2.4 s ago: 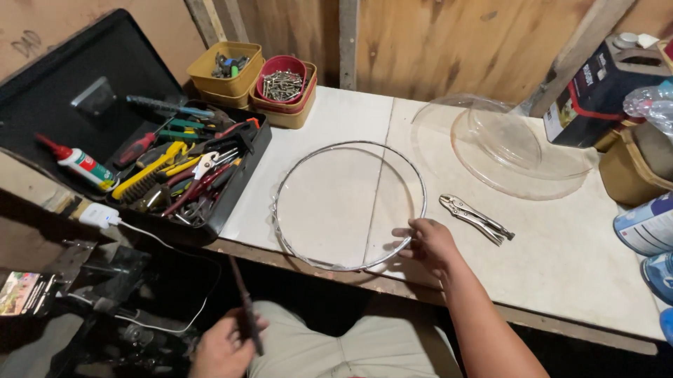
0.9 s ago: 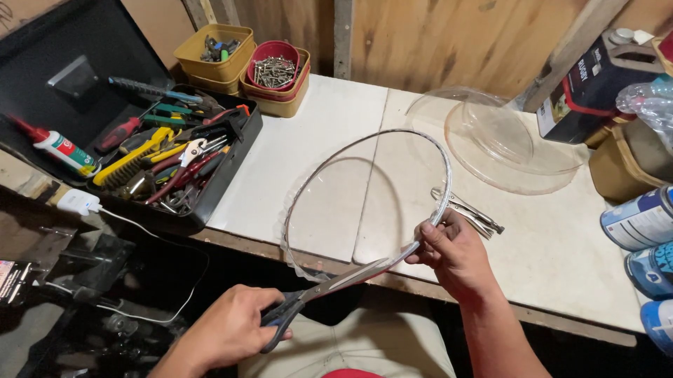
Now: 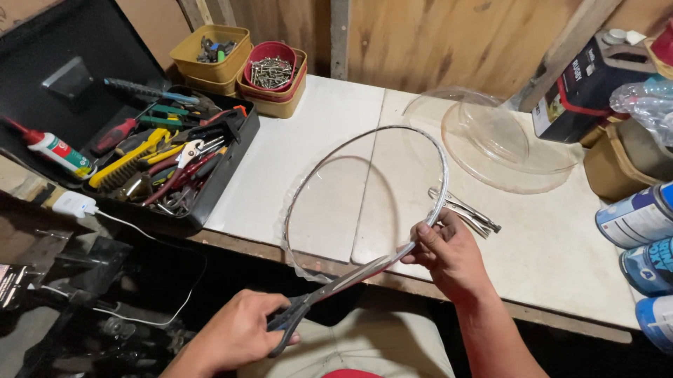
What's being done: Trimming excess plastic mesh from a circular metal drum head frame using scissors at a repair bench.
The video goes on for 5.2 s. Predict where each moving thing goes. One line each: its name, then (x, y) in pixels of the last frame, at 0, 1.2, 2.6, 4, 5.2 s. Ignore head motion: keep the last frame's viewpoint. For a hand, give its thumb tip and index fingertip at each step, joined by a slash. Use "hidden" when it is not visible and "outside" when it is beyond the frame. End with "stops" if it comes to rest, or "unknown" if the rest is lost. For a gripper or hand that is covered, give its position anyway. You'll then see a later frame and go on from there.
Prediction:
scissors with dark handles: (319, 294) (314, 286) (268, 235) (281, 233) (315, 249)
round metal drum head frame with clear plastic: (365, 204) (369, 210) (357, 216) (364, 214) (369, 208)
left hand: (299, 340)/(276, 331) (289, 331)/(280, 319) (308, 251)/(303, 256) (311, 254)/(306, 253) (273, 272)/(265, 257)
right hand: (419, 229)/(425, 225) (411, 246)/(405, 231) (342, 283)/(343, 275) (353, 263)/(358, 260) (357, 249)/(365, 250)

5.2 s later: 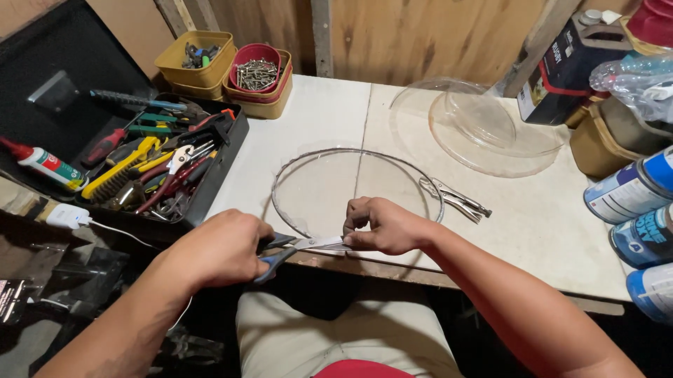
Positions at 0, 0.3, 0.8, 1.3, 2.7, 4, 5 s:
round metal drum head frame with clear plastic: (356, 200) (357, 199) (357, 195) (359, 195) (360, 198) (345, 197) (342, 193)
left hand: (266, 268)/(257, 255) (266, 261)/(266, 248) (268, 249)/(263, 239) (269, 248)/(262, 242) (267, 265)/(270, 259) (262, 257)/(262, 246) (260, 246)/(265, 241)
right hand: (348, 240)/(355, 241) (345, 241)/(356, 240) (345, 237)/(360, 237) (345, 229)/(360, 233) (334, 221)/(339, 216) (321, 212)/(327, 211) (306, 217)/(314, 215)

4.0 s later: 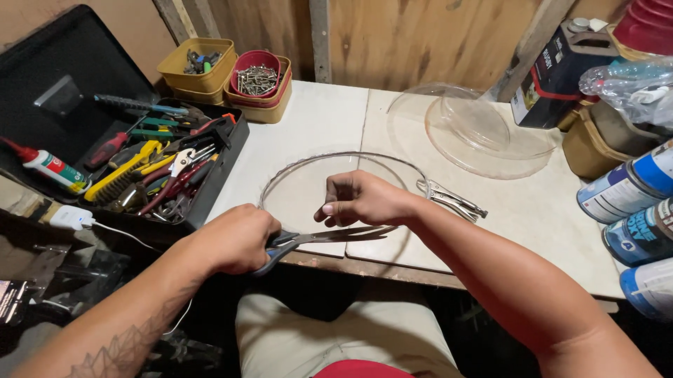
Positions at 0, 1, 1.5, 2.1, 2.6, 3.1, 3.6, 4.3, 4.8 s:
scissors with dark handles: (310, 237) (311, 233) (306, 241) (303, 245) (291, 248) (301, 251) (309, 249) (310, 256) (320, 257)
left hand: (264, 255)/(263, 246) (262, 245)/(266, 240) (258, 262)/(265, 253) (253, 265)/(258, 259) (244, 274)/(239, 264) (257, 278)/(250, 270) (265, 275)/(261, 268) (281, 291)/(271, 275) (274, 277)/(271, 271)
right hand: (322, 211)/(327, 211) (307, 216)/(314, 214) (374, 239)/(371, 226) (373, 239)/(376, 238) (375, 238)/(378, 237) (377, 238)/(378, 235) (378, 237)/(380, 234) (385, 238)/(385, 234) (364, 264)/(359, 242)

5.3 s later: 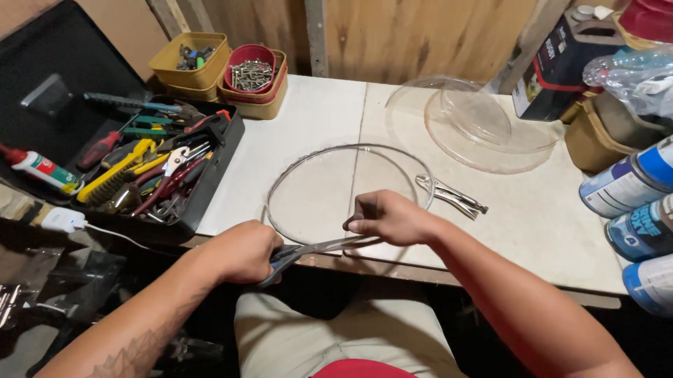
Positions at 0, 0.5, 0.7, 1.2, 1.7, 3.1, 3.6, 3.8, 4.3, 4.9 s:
scissors with dark handles: (314, 248) (309, 248) (309, 249) (308, 248) (313, 249) (305, 243) (305, 243) (305, 253) (305, 258) (308, 260)
left hand: (278, 276)/(269, 264) (270, 278)/(263, 259) (268, 278)/(259, 260) (270, 285)/(256, 263) (263, 266)/(258, 262) (267, 269)/(257, 257) (262, 269)/(261, 260) (261, 284)/(263, 277) (271, 291)/(266, 281) (273, 288)/(272, 285)
right hand: (353, 229)/(361, 229) (350, 231)/(358, 230) (346, 232)/(355, 231) (340, 228)/(351, 227) (339, 229)/(349, 229) (343, 208)/(350, 209) (339, 195)/(344, 191) (362, 218)/(357, 191) (391, 240)/(389, 228) (390, 242)/(390, 221)

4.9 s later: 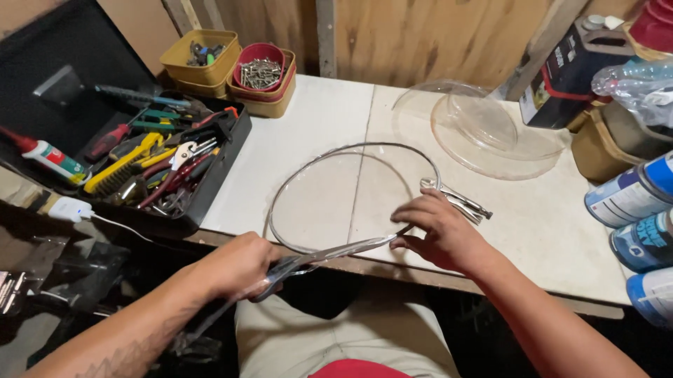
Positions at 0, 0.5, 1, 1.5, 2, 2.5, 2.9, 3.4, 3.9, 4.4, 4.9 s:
scissors with dark handles: (311, 258) (292, 280) (294, 301) (298, 290) (304, 288) (318, 279) (317, 273) (320, 269) (317, 267) (322, 256) (306, 252)
round metal drum head frame with clear plastic: (354, 198) (348, 211) (344, 226) (347, 220) (349, 217) (353, 214) (355, 210) stops
left hand: (276, 285)/(274, 282) (252, 302)/(243, 294) (245, 316)/(248, 310) (249, 308)/(251, 302) (252, 303)/(254, 300) (278, 295)/(275, 289) (294, 296)/(282, 282) (299, 306)/(289, 285) (301, 304)/(283, 281) (294, 295)/(278, 271) (262, 273)/(252, 263)
right hand: (394, 244)/(395, 223) (413, 243)/(410, 227) (401, 276)/(401, 261) (402, 268)/(403, 250) (401, 263)/(402, 247) (337, 299)/(326, 277) (329, 281)/(324, 271) (340, 284)/(328, 269) (332, 274)/(324, 263) (347, 235)/(355, 233) (350, 225)/(355, 230)

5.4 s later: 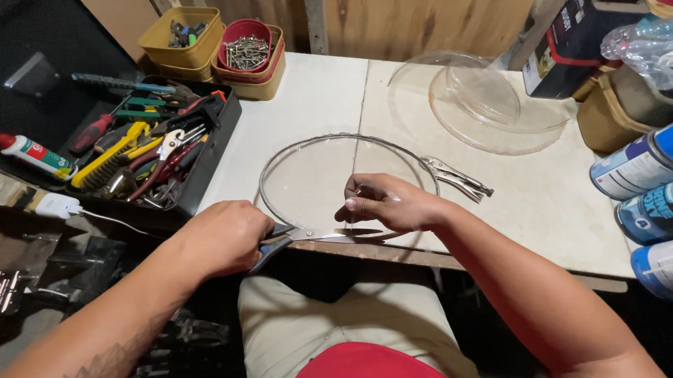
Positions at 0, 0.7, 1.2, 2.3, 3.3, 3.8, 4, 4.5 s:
left hand: (251, 251)/(246, 247) (260, 254)/(257, 244) (255, 251)/(255, 245) (250, 262)/(246, 254) (245, 249)/(242, 245) (259, 241)/(260, 236) (249, 240)/(248, 237) (253, 243)/(251, 236)
right hand: (339, 203)/(345, 209) (322, 206)/(326, 210) (318, 187)/(318, 190) (350, 202)/(336, 210) (378, 217)/(381, 217) (347, 223)/(362, 224) (350, 211)/(361, 215) (339, 191)/(336, 200)

